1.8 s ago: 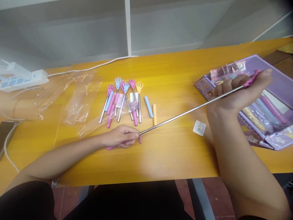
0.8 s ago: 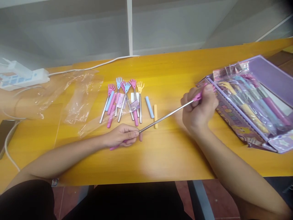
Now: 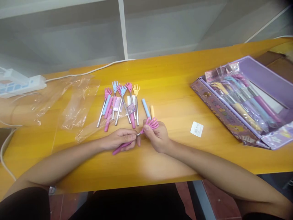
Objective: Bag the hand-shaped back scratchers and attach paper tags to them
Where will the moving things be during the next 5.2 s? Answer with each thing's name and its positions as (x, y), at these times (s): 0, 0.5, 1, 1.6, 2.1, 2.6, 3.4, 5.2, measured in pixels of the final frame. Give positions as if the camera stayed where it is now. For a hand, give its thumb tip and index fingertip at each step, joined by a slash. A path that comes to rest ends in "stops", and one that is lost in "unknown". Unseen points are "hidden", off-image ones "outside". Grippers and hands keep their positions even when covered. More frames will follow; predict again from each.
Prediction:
pink telescopic back scratcher: (136, 135) (139, 136) (138, 136) (138, 131) (152, 123) (168, 120) (185, 128) (188, 116)
left hand: (138, 136)/(137, 146) (139, 138)/(134, 147) (138, 137)/(130, 147) (138, 134)/(130, 143) (137, 134)/(128, 144) (137, 147)/(126, 154) (129, 165)/(122, 172) (137, 138)/(132, 148)
right hand: (144, 125)/(144, 137) (148, 125)/(139, 129) (147, 127)/(145, 133) (150, 117)/(157, 129) (186, 92)/(192, 107) (221, 78)/(221, 93) (272, 76)/(256, 91) unknown

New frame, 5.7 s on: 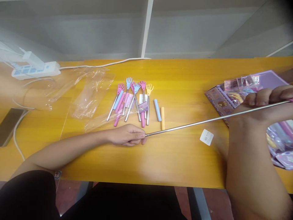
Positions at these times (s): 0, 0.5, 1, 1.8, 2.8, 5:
pink telescopic back scratcher: (206, 121) (206, 121) (188, 118) (155, 129) (150, 130) (177, 118)
left hand: (148, 136)/(140, 145) (148, 136)/(138, 145) (147, 133)/(141, 143) (148, 134)/(144, 143) (150, 132)/(139, 140) (147, 133)/(135, 139)

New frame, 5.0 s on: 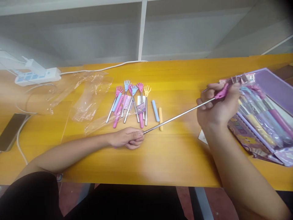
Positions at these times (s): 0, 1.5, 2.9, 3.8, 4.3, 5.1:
pink telescopic back scratcher: (174, 119) (153, 138) (163, 132) (158, 132) (156, 133) (159, 112)
clear plastic sleeve bag: (115, 119) (115, 119) (112, 101) (125, 97) (121, 84) hidden
clear plastic sleeve bag: hidden hidden hidden hidden (115, 160) (107, 132)
left hand: (145, 134)/(134, 140) (149, 141)/(142, 150) (117, 105)/(128, 98) (129, 108)/(139, 94) (137, 113)/(141, 100) unknown
right hand: (244, 76)/(213, 88) (152, 136)/(147, 141) (165, 117)/(157, 129) (146, 128)/(147, 128) (144, 133)/(142, 129) (141, 112)/(145, 109)

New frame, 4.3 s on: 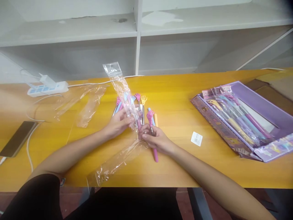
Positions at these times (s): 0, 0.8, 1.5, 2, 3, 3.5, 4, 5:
pink telescopic back scratcher: (153, 136) (152, 115) (126, 135) (161, 128) (166, 145) (161, 144) (162, 136) (163, 123)
clear plastic sleeve bag: (123, 95) outside (17, 82) (112, 99) (114, 117) (117, 117) (115, 116) (114, 115)
clear plastic sleeve bag: (117, 162) (110, 134) (96, 125) (98, 121) stops
left hand: (136, 118)/(139, 108) (56, 102)/(40, 57) (71, 112)/(76, 78) (140, 120)/(138, 107) (137, 128)/(144, 118) (140, 132)/(143, 120) (138, 127)/(140, 119) (138, 125)/(135, 115)
right hand: (142, 136)/(141, 133) (138, 116)/(142, 114) (110, 132)/(113, 128) (149, 120)/(151, 119) (155, 133)/(150, 132) (151, 134)/(147, 133) unknown

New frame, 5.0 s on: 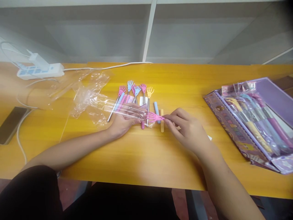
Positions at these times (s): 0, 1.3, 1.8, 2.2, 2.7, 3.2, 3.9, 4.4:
pink telescopic back scratcher: (170, 121) (168, 121) (165, 124) (166, 126) (164, 126) (162, 126) (158, 127) (155, 130)
left hand: (142, 121)/(139, 109) (143, 122)/(142, 114) (144, 122)/(144, 114) (144, 124)/(143, 120) (133, 111)/(147, 119) (136, 113)/(147, 127) (148, 128)/(148, 128) (147, 133)/(144, 133)
right hand: (166, 121)/(162, 120) (165, 124)/(158, 116) (163, 127)/(153, 120) (164, 128)/(155, 124) (163, 129)/(153, 124) (161, 127)/(157, 124) (157, 129)/(155, 128) (156, 133)/(151, 133)

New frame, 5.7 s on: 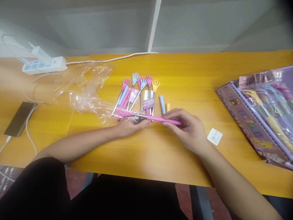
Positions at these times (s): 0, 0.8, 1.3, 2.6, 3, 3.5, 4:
pink telescopic back scratcher: (149, 117) (142, 118) (125, 119) (134, 119) (132, 117) (139, 104) (151, 106)
clear plastic sleeve bag: (110, 109) (111, 110) (118, 115) (130, 116) (128, 114) (137, 99) (152, 99)
left hand: (149, 121)/(148, 124) (147, 121)/(145, 124) (152, 143)/(146, 142) (150, 142)/(143, 153) (148, 131)/(152, 140) (147, 113)/(151, 114) (153, 123)/(153, 109)
right hand: (163, 122)/(165, 120) (171, 129)/(160, 120) (151, 141)/(153, 141) (152, 138)/(144, 131) (155, 138)/(147, 134) (151, 139)/(145, 135) (151, 136)/(148, 136)

